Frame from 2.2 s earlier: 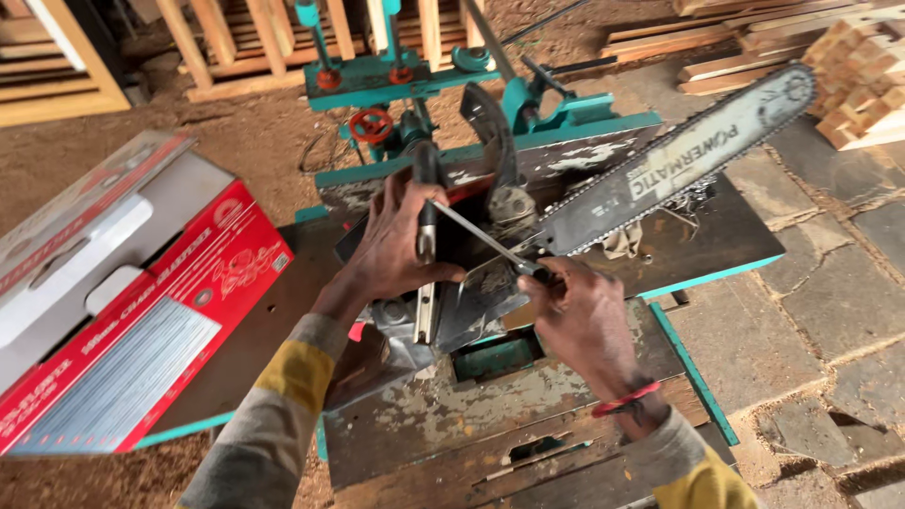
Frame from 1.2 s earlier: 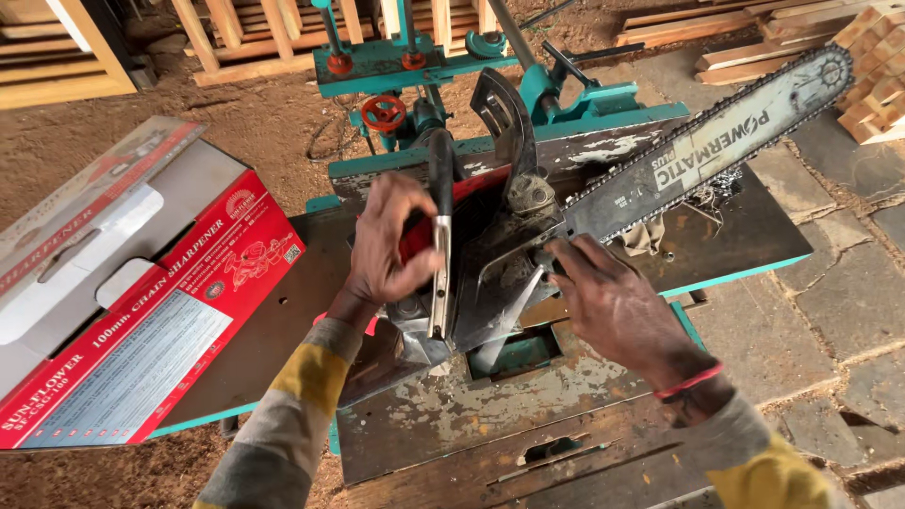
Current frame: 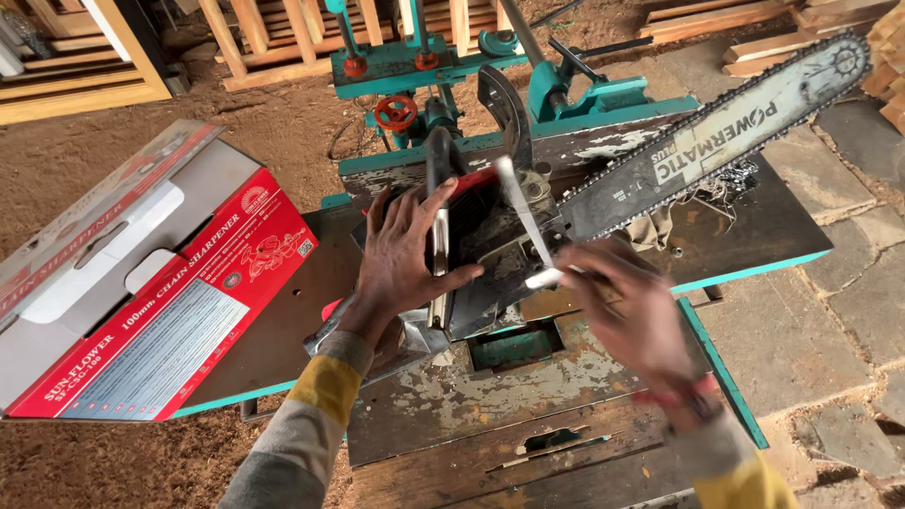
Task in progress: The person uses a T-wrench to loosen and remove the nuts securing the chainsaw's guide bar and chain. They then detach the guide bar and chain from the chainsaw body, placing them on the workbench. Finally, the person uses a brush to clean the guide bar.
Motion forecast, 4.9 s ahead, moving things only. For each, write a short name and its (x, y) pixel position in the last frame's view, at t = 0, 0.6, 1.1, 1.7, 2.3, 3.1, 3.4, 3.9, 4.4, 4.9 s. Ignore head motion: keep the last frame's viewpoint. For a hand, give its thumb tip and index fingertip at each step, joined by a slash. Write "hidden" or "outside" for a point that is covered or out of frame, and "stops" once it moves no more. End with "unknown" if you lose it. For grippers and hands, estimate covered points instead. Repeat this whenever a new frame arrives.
metal T-wrench: (533, 238) (615, 368) (603, 372) stops
small steel nut: hidden (557, 236) (550, 241) (542, 241) stops
left hand: (482, 274)/(451, 178) (478, 270)/(449, 177) (485, 303)/(461, 190) (485, 300)/(466, 197) stops
right hand: (571, 272)/(567, 261) (619, 352)/(617, 342) (534, 246)/(554, 254) (538, 244)/(545, 246) (536, 243)/(554, 250) (541, 250)/(554, 256) (541, 249)/(548, 252) (535, 251)/(557, 258) (542, 250)/(554, 252) (539, 251)/(547, 253)

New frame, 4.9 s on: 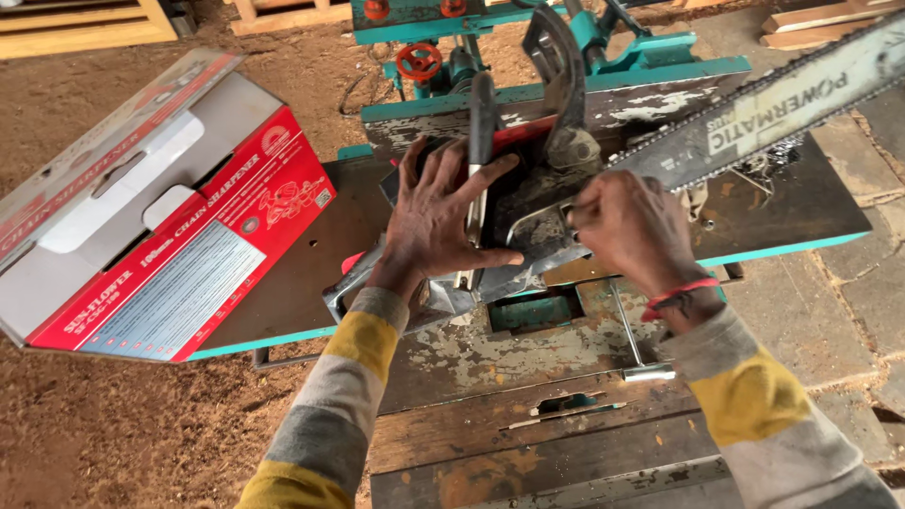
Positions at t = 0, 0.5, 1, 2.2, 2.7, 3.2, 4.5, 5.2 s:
right hand: (575, 217)/(584, 220) (577, 219)/(600, 234) (579, 216)/(594, 230) (576, 215)/(590, 219) (581, 222)/(598, 235) (582, 220)/(594, 226) (585, 218)/(591, 219) (593, 211)/(590, 204)

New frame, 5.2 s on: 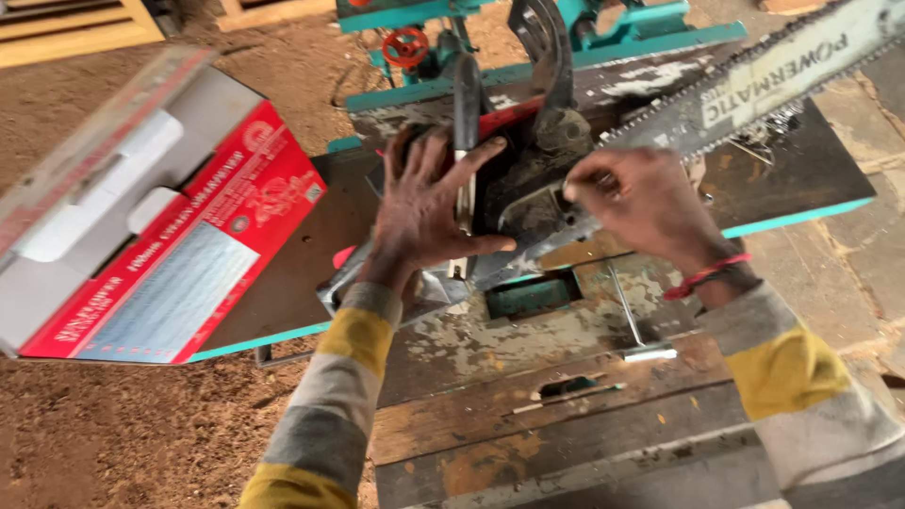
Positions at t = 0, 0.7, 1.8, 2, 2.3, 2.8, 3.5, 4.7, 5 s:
red and black chainsaw body: (462, 189) (458, 191) (469, 201) (481, 212) (509, 223) (503, 228) (532, 252) (526, 244) (526, 244)
metal T-wrench: (632, 322) (632, 322) (632, 322) (632, 322) (632, 322) (632, 322) (632, 322) (618, 311) (617, 328)
black side cover with brake handle: (549, 158) (549, 158) (550, 154) (580, 161) (633, 188) (636, 201) (667, 265) outside (406, 501)
Powermatic guide bar: (756, 82) (756, 82) (765, 109) (777, 146) (792, 207) (756, 229) stops
saw chain: (766, 113) (766, 113) (770, 138) (774, 128) (788, 194) (745, 226) stops
small steel nut: (571, 191) (694, 204) hidden hidden (730, 168) stops
left hand: (510, 254)/(499, 139) (495, 251)/(485, 144) (519, 239)/(451, 118) (537, 209)/(463, 136) (552, 251)/(536, 193) (553, 284)/(538, 235) (601, 314)/(542, 245) outside/(405, 475) outside/(359, 473)
right hand: (580, 189)/(578, 183) (708, 199)/(706, 201) (531, 122)/(562, 82) (571, 153)/(604, 119) (611, 207)/(655, 172) (620, 230)/(629, 221) (672, 284)/(682, 320) (622, 348)/(617, 326) (617, 341)/(633, 351)

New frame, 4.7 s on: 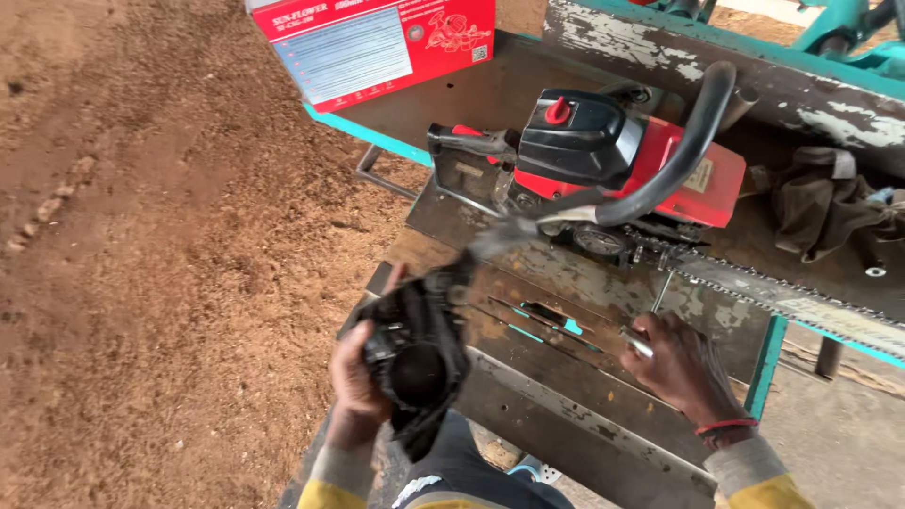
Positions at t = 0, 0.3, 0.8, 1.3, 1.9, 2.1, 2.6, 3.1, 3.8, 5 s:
metal T-wrench: (651, 318) (638, 327) (590, 311) (572, 319) stops
black side cover with brake handle: (421, 339) (388, 295) (448, 310) (438, 312) stops
Powermatic guide bar: (799, 304) (799, 304) (799, 304) (799, 304) (817, 344) (818, 352) (829, 349) (834, 328) (848, 350) (800, 342)
saw chain: (799, 290) (799, 290) (799, 290) (799, 290) (799, 290) (799, 290) (799, 290) (900, 338) outside outside
left hand: (362, 326)/(405, 273) (332, 286)/(373, 263) (411, 329)/(428, 322) (547, 345)/(553, 370) (673, 271)/(657, 274) (677, 279)/(656, 281) (682, 273)/(642, 280) (860, 351)/(837, 329) (842, 345)/(838, 337) (859, 360)/(855, 366)
right hand: (630, 349)/(640, 330) (630, 335)/(637, 356) (570, 342)/(577, 326) outside outside outside outside outside outside outside

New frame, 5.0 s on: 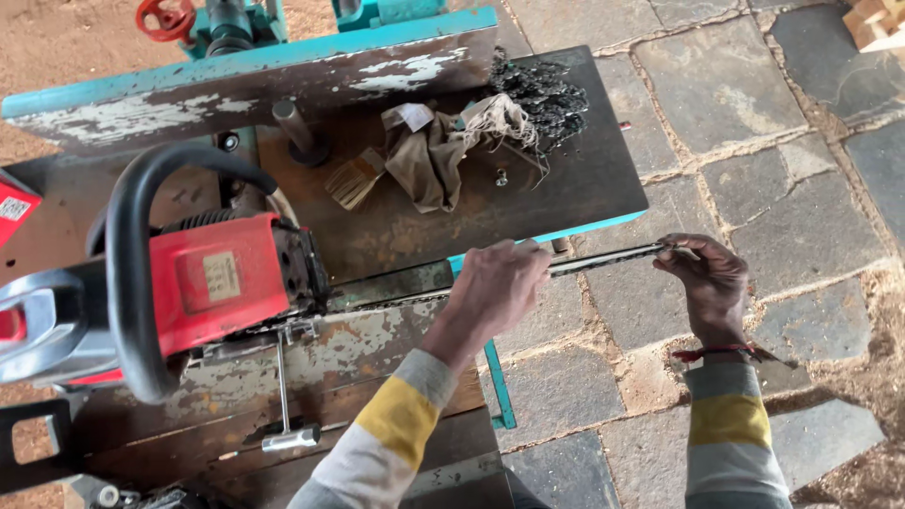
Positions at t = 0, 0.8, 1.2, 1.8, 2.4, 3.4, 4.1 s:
saw chain: (587, 262) (560, 322) (492, 338) (227, 386) (384, 331) (439, 340) (408, 351)
left hand: (535, 267)/(533, 276) (496, 373)/(486, 308) (289, 382)/(291, 354) (303, 474)/(228, 445) (288, 346)/(274, 344) (322, 325)/(310, 320) (262, 353)/(247, 337)
right hand: (667, 257)/(672, 243) (718, 299)/(712, 281) (636, 328)/(635, 315) (334, 373)/(318, 347) (418, 364)/(439, 325) (291, 338)/(292, 316) (251, 352)/(257, 343)

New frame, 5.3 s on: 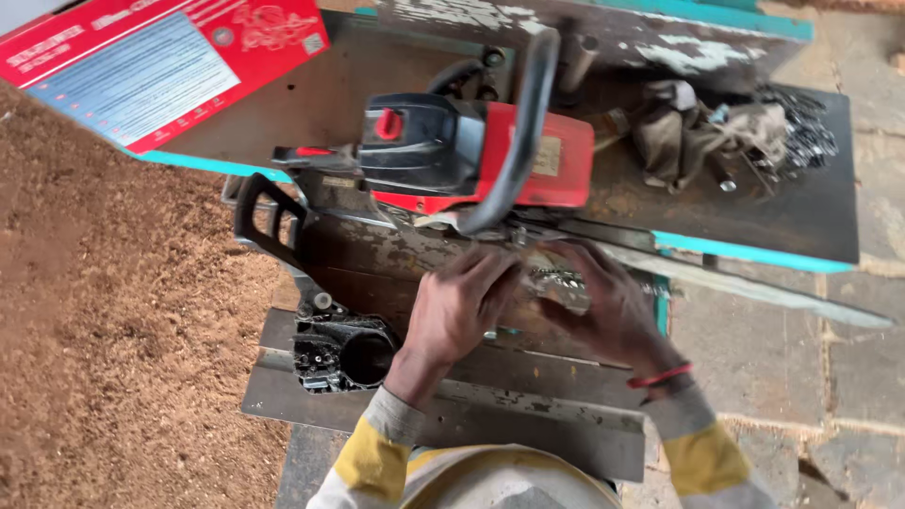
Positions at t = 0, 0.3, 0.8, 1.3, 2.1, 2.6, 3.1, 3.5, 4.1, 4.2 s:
Powermatic guide bar: (714, 281) (714, 281) (714, 281) (714, 281) (714, 281) (675, 251) (655, 255) (654, 263) (601, 323) (582, 324)
saw chain: (559, 280) (648, 265) (833, 262) (800, 192) (761, 197) stops
brown cloth rag: (690, 137) (690, 137) (690, 137) (690, 137) (696, 107) (638, 127) stops
left hand: (517, 273)/(514, 258) (687, 219)/(688, 216) (617, 279)/(621, 263) (792, 174)/(787, 166) (670, 96)/(680, 70) (526, 279)/(525, 277) (470, 249)/(469, 254) (485, 244)/(498, 254) (439, 356)/(439, 336) (429, 367)/(428, 348)
right hand: (532, 302)/(542, 249) (588, 308)/(593, 287) outside (866, 133)/(833, 135) (809, 174)/(808, 159) (639, 266)/(655, 264) (673, 274)/(681, 270) (673, 278)/(677, 265) (633, 346)/(584, 274) (612, 349)/(577, 279)

